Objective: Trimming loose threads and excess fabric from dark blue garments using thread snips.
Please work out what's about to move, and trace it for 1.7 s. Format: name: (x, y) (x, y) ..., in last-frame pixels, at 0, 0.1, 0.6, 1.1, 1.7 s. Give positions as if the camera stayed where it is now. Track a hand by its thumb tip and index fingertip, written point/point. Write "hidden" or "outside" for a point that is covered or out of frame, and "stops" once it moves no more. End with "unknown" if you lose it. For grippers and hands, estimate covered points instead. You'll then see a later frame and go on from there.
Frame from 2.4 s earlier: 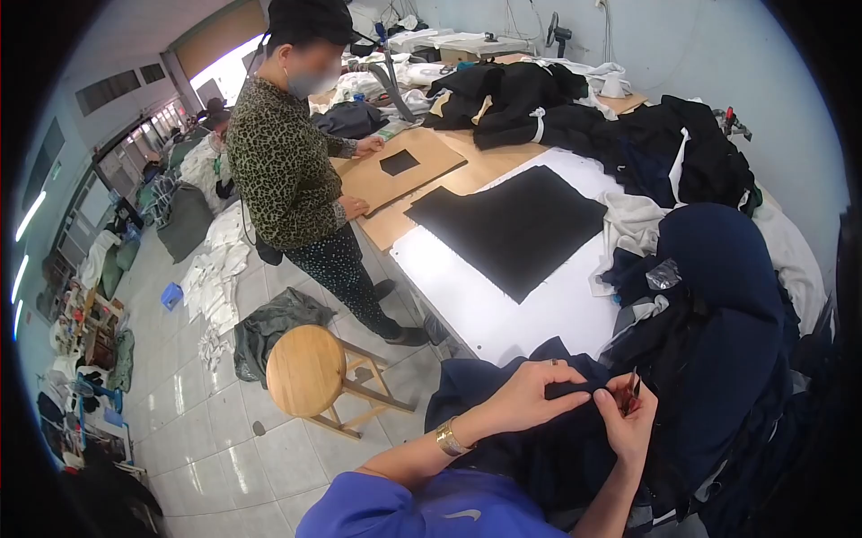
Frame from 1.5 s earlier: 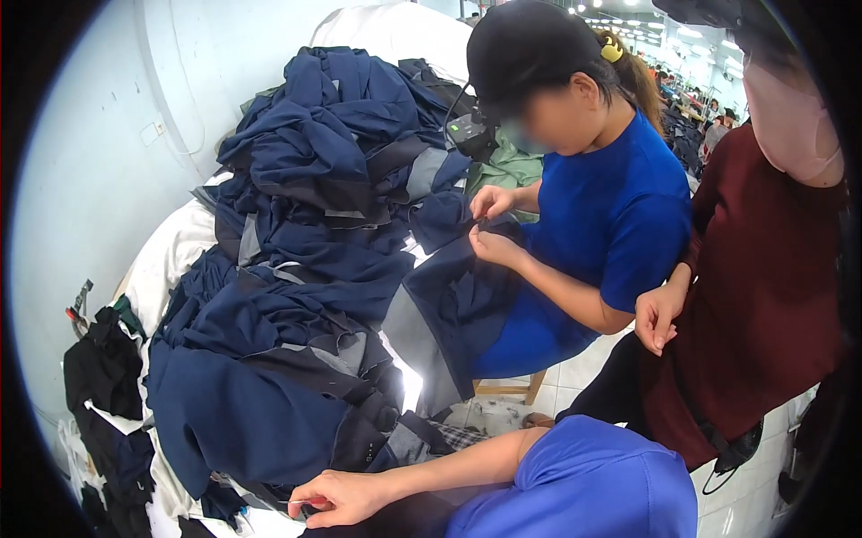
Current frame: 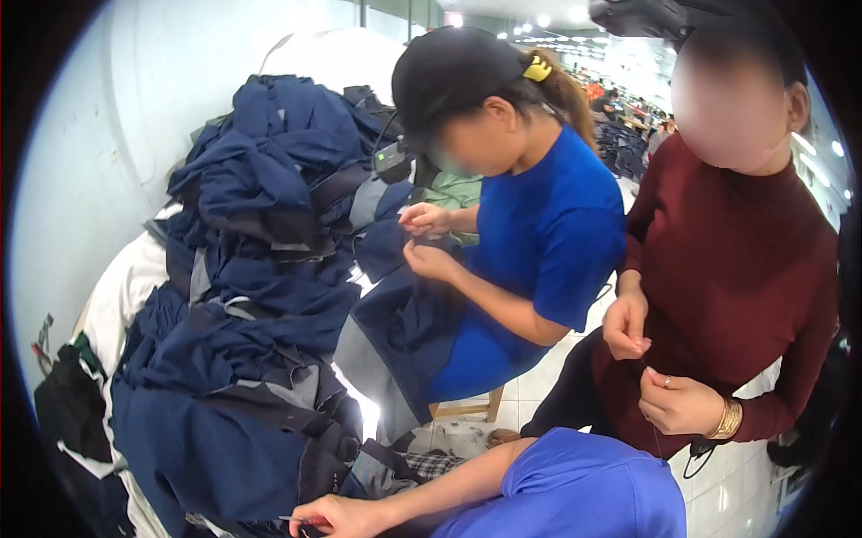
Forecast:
red thread snips: (296, 521) (296, 523) (313, 410) (329, 410) (344, 429)
navy garment with grey panels: (364, 527) hidden hidden hidden outside
left hand: outside/(312, 536) outside/(312, 537) outside outside outside
right hand: outside outside (293, 434)/(306, 434) (326, 422)/(336, 406) (334, 450)/(325, 437)

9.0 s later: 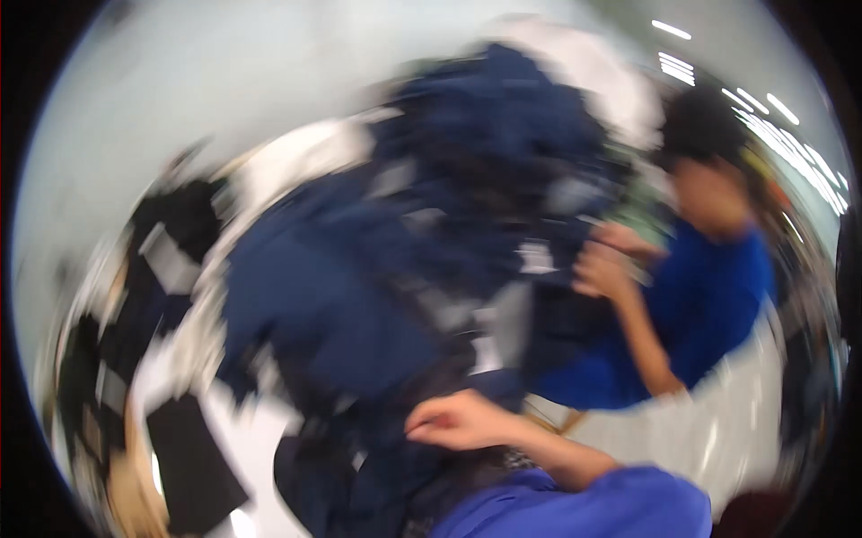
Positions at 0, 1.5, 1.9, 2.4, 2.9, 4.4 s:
red thread snips: (428, 424) (350, 416) (353, 419) (358, 419) (359, 426) (373, 433)
navy garment with grey panels: (357, 477) (357, 520) (357, 518) (361, 515) (381, 502) (345, 528)
right hand: (417, 438)/(414, 432) (345, 439)/(342, 435) (348, 442)/(346, 439) (346, 439)/(348, 438) (353, 447)/(348, 445) (364, 454)/(360, 451)

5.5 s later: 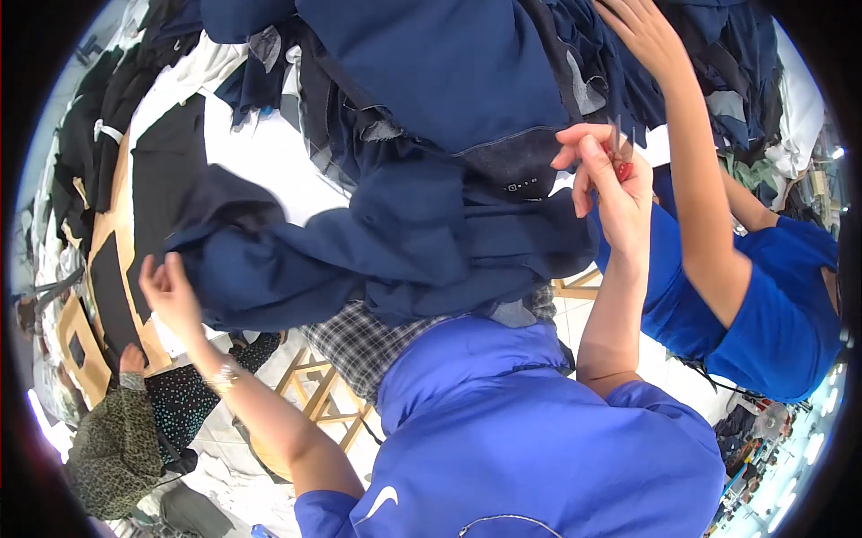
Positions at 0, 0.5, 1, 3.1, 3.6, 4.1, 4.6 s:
red thread snips: (620, 156) (614, 164) (505, 239) (639, 223) (577, 167) (638, 146) (496, 106)
navy garment with grey panels: (377, 256) (363, 248) (324, 271) (693, 9) outside stops
navy garment with grey panels: hidden hidden (429, 79) (429, 79) (421, 96) (413, 102) (365, 144)
left hand: (166, 262)/(150, 261) (274, 267)/(195, 294) (277, 289)/(231, 331) unknown
right hand: (588, 137)/(563, 137) (572, 151)/(548, 151) (506, 256)/(501, 262) (639, 224)/(624, 215) (569, 160)/(555, 148) (623, 110)/(591, 94) (462, 92)/(442, 79)

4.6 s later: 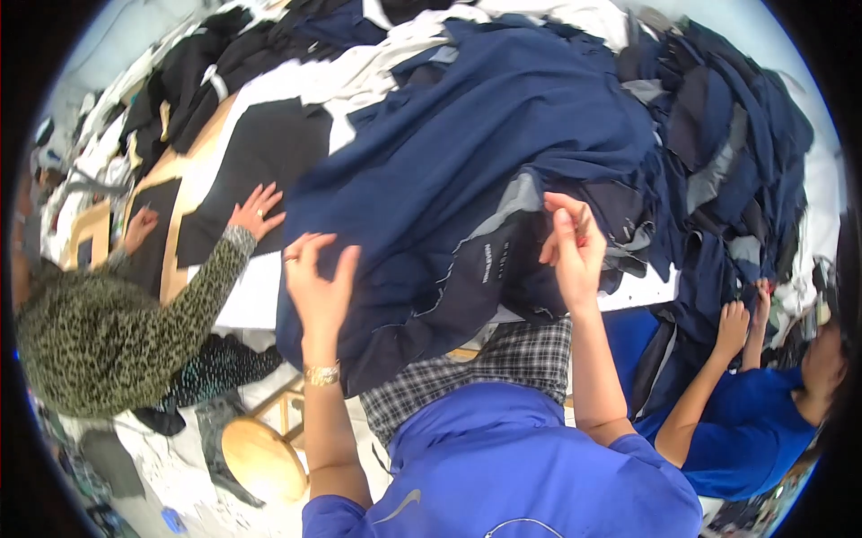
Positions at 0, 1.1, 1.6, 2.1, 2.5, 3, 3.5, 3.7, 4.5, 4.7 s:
red thread snips: (576, 226) hidden hidden hidden (453, 222) (420, 203) (479, 230) (532, 232) (451, 256) (468, 200)
navy garment with grey panels: (451, 222) (438, 242) (394, 245) (377, 257) (373, 271) (362, 271) (369, 279) (389, 280) (380, 282) (381, 269)
left hand: (355, 257)/(333, 240) (465, 271)/(463, 254) (343, 244)/(374, 218) (306, 268)/(293, 248) (393, 270)/(382, 246) (300, 274)/(297, 271) (423, 308)/(404, 288) (413, 316)/(388, 313) (463, 324)/(451, 320) (401, 288)/(394, 283)
right hand: (558, 210)/(547, 196) (613, 216)/(611, 193) (446, 241)/(434, 235) (420, 335)/(403, 332) (430, 237)/(414, 224) (401, 203)/(394, 207) (442, 241)/(454, 249) (496, 237)/(508, 245) (435, 261)/(453, 265) (433, 208)/(449, 224)

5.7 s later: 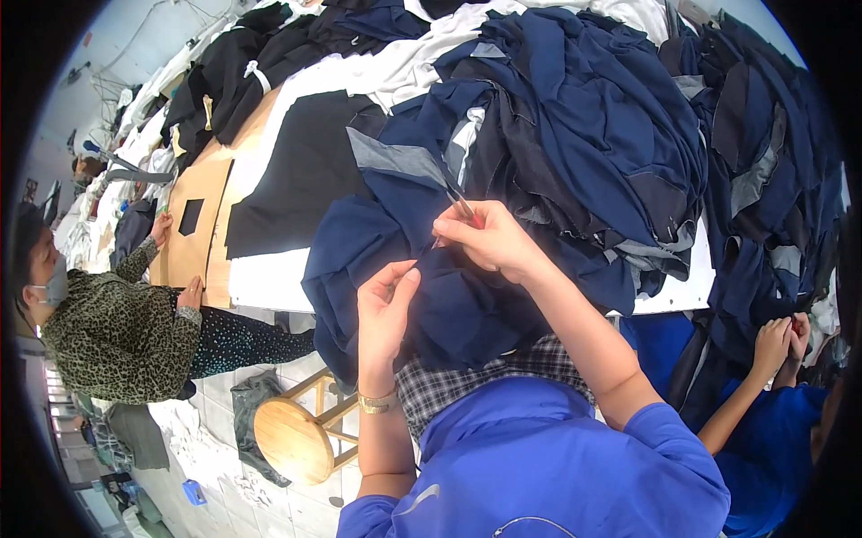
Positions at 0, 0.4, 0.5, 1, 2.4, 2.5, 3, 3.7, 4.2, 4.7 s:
red thread snips: (463, 208) (484, 211) (492, 207) (513, 193) (523, 226) (526, 225) (522, 225) (493, 270) (522, 288) (549, 216)
navy garment with grey panels: (411, 249) (407, 246) (406, 246) (407, 253) (430, 249) (433, 249) (432, 246) (426, 245) (435, 256) (433, 271)
left hand: (416, 272)/(423, 265) (412, 269)/(420, 262) (410, 268)/(418, 261) (409, 265)/(416, 255) (486, 248)/(499, 216) (482, 248)/(495, 225) (474, 244)/(476, 238) (462, 254)/(468, 250) (440, 211)/(443, 202) (445, 261)/(449, 261)
right hand: (440, 222)/(441, 234) (466, 196)/(458, 207) (474, 190)/(466, 199) (523, 167)/(481, 175) (509, 242)/(501, 248) (510, 241)/(502, 246) (502, 242)/(496, 241) (491, 277)/(483, 251) (491, 307)/(508, 301) (534, 225)/(543, 223)

